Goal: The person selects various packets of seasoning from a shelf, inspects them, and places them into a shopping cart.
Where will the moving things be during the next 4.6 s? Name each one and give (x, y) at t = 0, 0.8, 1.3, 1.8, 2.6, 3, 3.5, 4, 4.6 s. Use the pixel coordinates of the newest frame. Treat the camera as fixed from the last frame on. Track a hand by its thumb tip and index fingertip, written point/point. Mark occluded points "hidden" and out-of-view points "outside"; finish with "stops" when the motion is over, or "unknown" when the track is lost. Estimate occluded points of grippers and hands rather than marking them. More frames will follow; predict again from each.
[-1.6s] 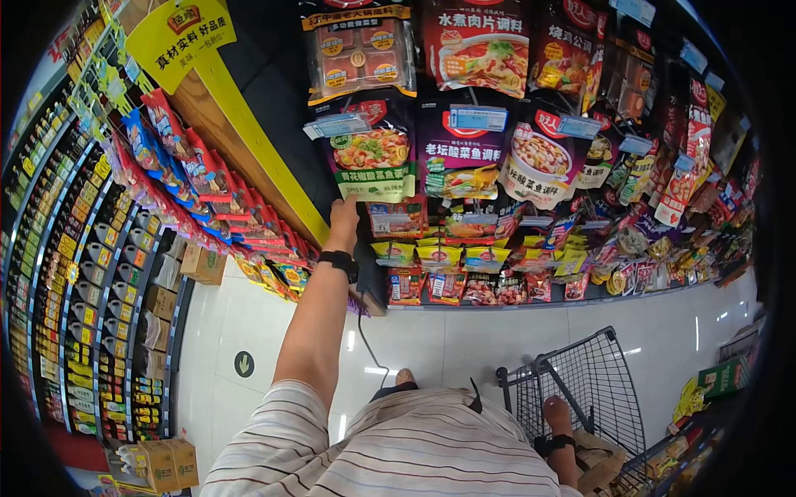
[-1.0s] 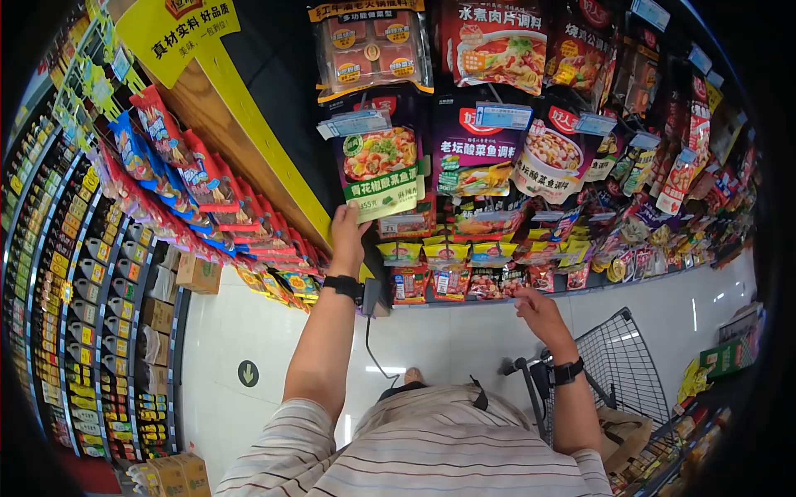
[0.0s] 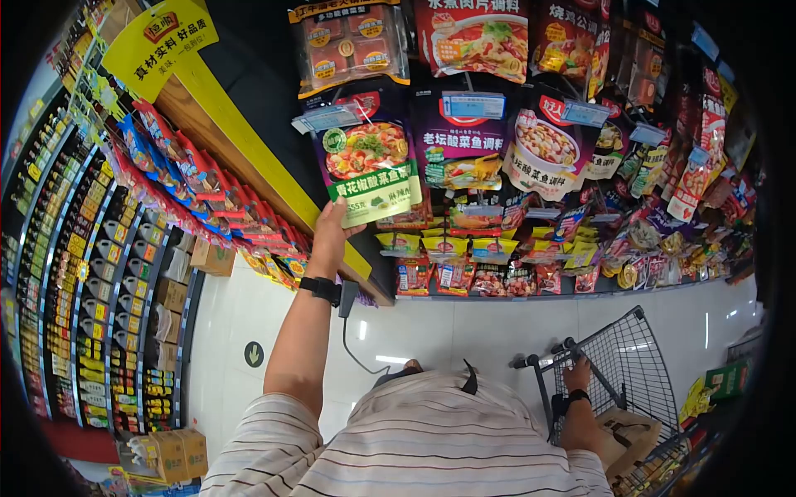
purple and green seasoning pouch: (367, 155) (364, 157) (359, 157) (358, 157) (367, 199) (387, 257) (411, 259) (410, 259) (429, 261)
gray wire shopping cart: (616, 391) (592, 382) (576, 367) (578, 355) (568, 354) stops
left hand: (342, 198)/(354, 197) (333, 197)/(347, 198) (327, 197)/(342, 198) (325, 196)/(340, 196) (312, 236)/(329, 229) (348, 275)/(360, 272) (370, 244)/(387, 239) (366, 242)/(388, 241) (358, 223)/(386, 226)
right hand: (568, 372)/(581, 357) (543, 371)/(542, 364) (514, 358)/(514, 350) (498, 347)/(500, 344) (403, 211)/(387, 207) (418, 261)/(411, 258) (457, 256)/(438, 255) (463, 254)/(436, 257) (481, 256)/(453, 254)

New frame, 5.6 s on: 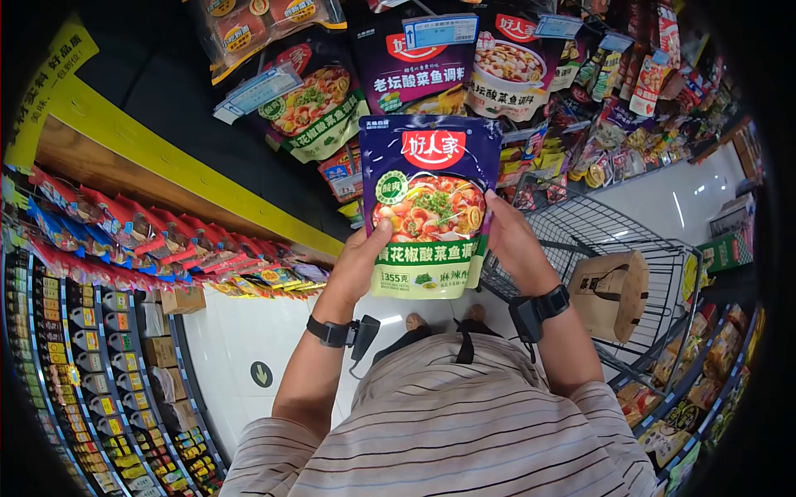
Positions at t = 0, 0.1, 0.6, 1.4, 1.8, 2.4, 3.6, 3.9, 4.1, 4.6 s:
purple and green seasoning pouch: (429, 206) (426, 204) (425, 203) (446, 221) (431, 222) (406, 213) (480, 231) (466, 258) (455, 265) (441, 264)
purple and green seasoning pouch: (311, 103) (311, 103) (311, 103) (305, 105) (308, 119) (352, 152) (475, 217) hidden hidden hidden
purple and green seasoning pouch: hidden hidden hidden hidden hidden (290, 70) (288, 107) (292, 125) (292, 131) (287, 130)
left hand: (384, 219)/(402, 219) (385, 220)/(401, 216) (369, 217)/(390, 210) (270, 114)/(273, 109) (265, 140)/(271, 132) (299, 166)/(310, 156) (257, 112)/(261, 106) (246, 122)/(252, 115) (244, 131)/(251, 127) (247, 145)/(255, 147)
right hand: (493, 189)/(466, 190) (498, 189)/(479, 190) (491, 145)/(482, 134) (489, 177)/(478, 180) (465, 179)/(456, 179) (446, 161)/(442, 134) (518, 205)/(521, 201) (503, 212)/(496, 216) (488, 213)/(481, 217) (474, 220)/(466, 222)

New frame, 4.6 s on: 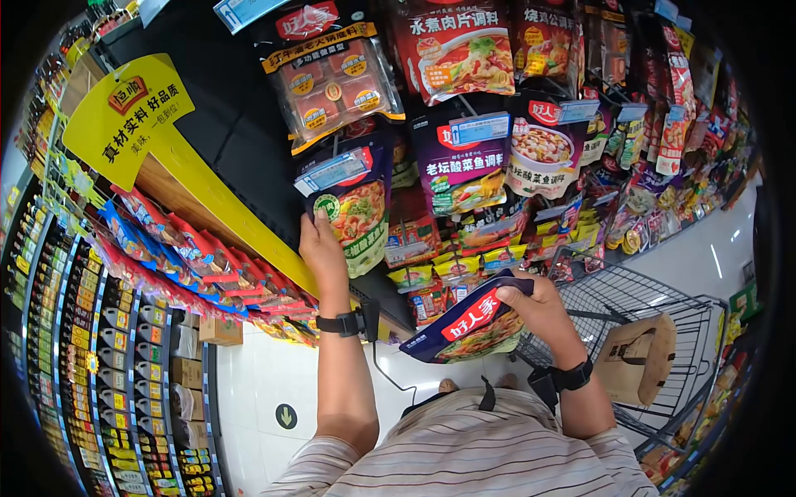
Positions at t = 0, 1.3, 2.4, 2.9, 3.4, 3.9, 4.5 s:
purple and green seasoning pouch: (470, 326) (488, 321) (543, 324) (518, 324) (518, 312) (521, 306) (533, 310)
purple and green seasoning pouch: (356, 206) (470, 280) (533, 302) (505, 303) (506, 296) (506, 295) (523, 296)
purple and green seasoning pouch: hidden (380, 155) (372, 161) (378, 173) (368, 179) (367, 184) (368, 161)
left hand: (319, 211)/(325, 213) (422, 292)/(432, 282) (332, 157)/(333, 156) (366, 178)/(363, 170) (331, 188)/(328, 178) (326, 184)/(318, 176) (321, 148)/(326, 138)
right hand: (499, 290)/(494, 292) (527, 291)/(518, 291) (582, 298)/(575, 303) (555, 295)/(549, 299) (552, 292)/(548, 299) (552, 294)/(547, 300) (572, 299)/(565, 301)

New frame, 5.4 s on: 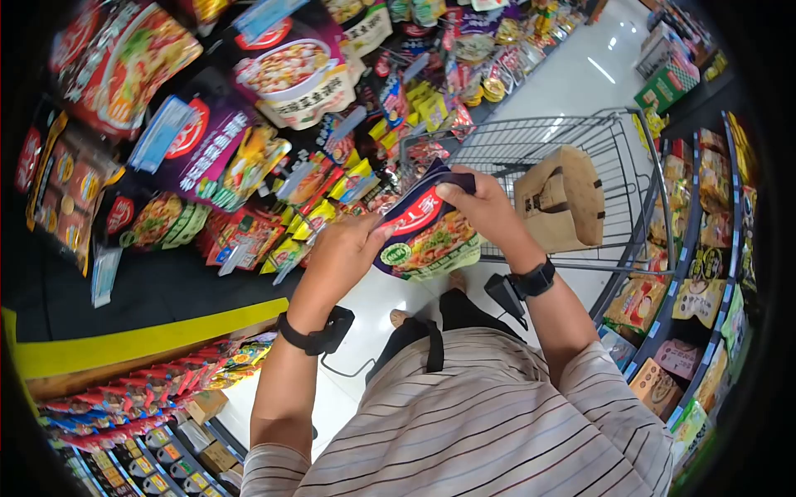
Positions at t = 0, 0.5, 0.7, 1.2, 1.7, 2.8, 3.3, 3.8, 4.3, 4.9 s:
purple and green seasoning pouch: (428, 234) (472, 204) (468, 212) (463, 202) (459, 210) (458, 221) stops
gray wire shopping cart: (522, 193) (522, 193) (522, 193) (522, 193) (522, 193) (565, 195) (561, 193) (564, 192) (550, 196) (542, 195)
tan tote bag with brown handles: (560, 200) (560, 200) (567, 196) (567, 204) (592, 188) (670, 195) (670, 195) (670, 195) (670, 195) (585, 190)
left hand: (391, 233)/(380, 222) (466, 192)/(456, 192) (462, 197)/(455, 196) (460, 198)/(455, 199) (452, 220)/(450, 223) (608, 201)/(602, 206) (646, 201)/(630, 206) (648, 185)/(632, 186) (605, 183)/(589, 185) (544, 187)/(526, 183)
right hand: (439, 190)/(438, 193) (541, 196)/(538, 187) (545, 202)/(546, 195) (566, 218)/(568, 214) (591, 226)/(583, 227) (648, 235)/(653, 224) (656, 242)/(658, 230) (656, 242)/(658, 230) (629, 246)/(632, 232) (597, 245)/(599, 234)

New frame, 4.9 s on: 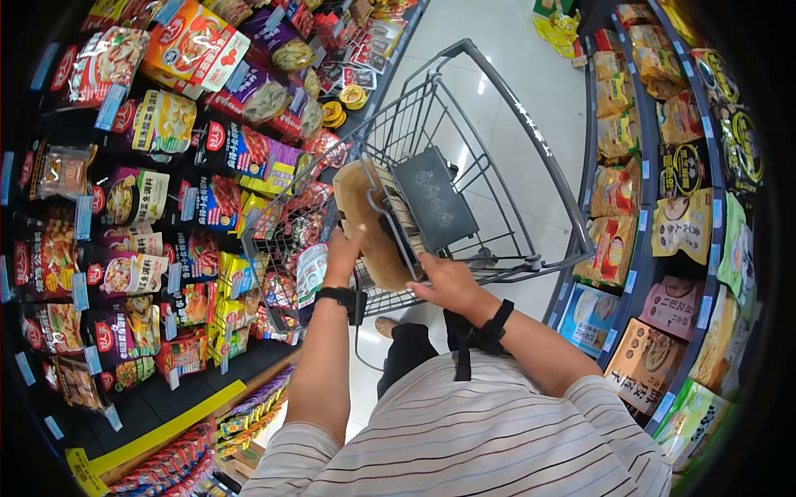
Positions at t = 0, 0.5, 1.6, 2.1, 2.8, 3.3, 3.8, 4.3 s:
gray wire shopping cart: (388, 217) (390, 212) (407, 207) (403, 212) (393, 216) (384, 227) (329, 256) (313, 263)
tan tote bag with brown handles: (376, 226) (334, 234) (518, 67) (456, 83) (455, 153) (418, 153) stops
left hand: (360, 226)/(349, 225) (300, 238)/(308, 244) (374, 47)/(397, 64) (370, 71)/(389, 90) (402, 156)/(406, 183) (267, 277)/(281, 264) (218, 387)/(228, 381) (126, 366)/(126, 364)
right hand: (413, 287)/(424, 265) (426, 278)/(435, 255) (417, 283)/(429, 267) (415, 286)/(426, 267) (416, 286)/(426, 269) (419, 281)/(430, 265) (347, 287)/(356, 278) (151, 365)/(151, 353)

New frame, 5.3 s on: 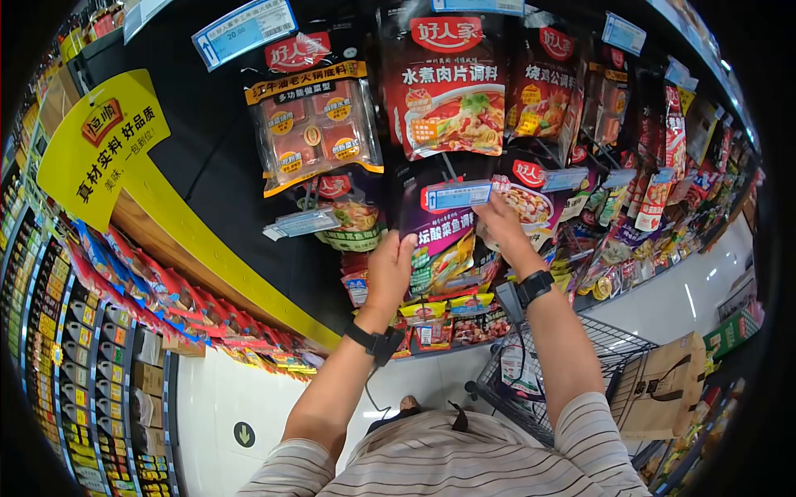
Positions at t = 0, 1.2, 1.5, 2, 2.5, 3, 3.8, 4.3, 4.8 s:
black and magenta seasoning pouches: (443, 231) (447, 224) (444, 229) (447, 256) (459, 271) (483, 294) (542, 371) (569, 343) (531, 348)
left hand: (413, 238)/(404, 246) (419, 223)/(410, 212) (417, 215)/(419, 214) (419, 239)/(419, 240) (429, 252)/(420, 253) (460, 306)/(451, 299) (521, 357)/(536, 343) (451, 345)/(448, 334) (436, 387)/(432, 381)
right hand: (472, 206)/(477, 193) (473, 208)/(467, 203) (472, 198)/(463, 204) (486, 224)/(474, 233) (493, 244)/(483, 247) (521, 296)/(520, 245) (580, 365)/(573, 352) (581, 339)/(580, 338) (520, 372)/(517, 372)

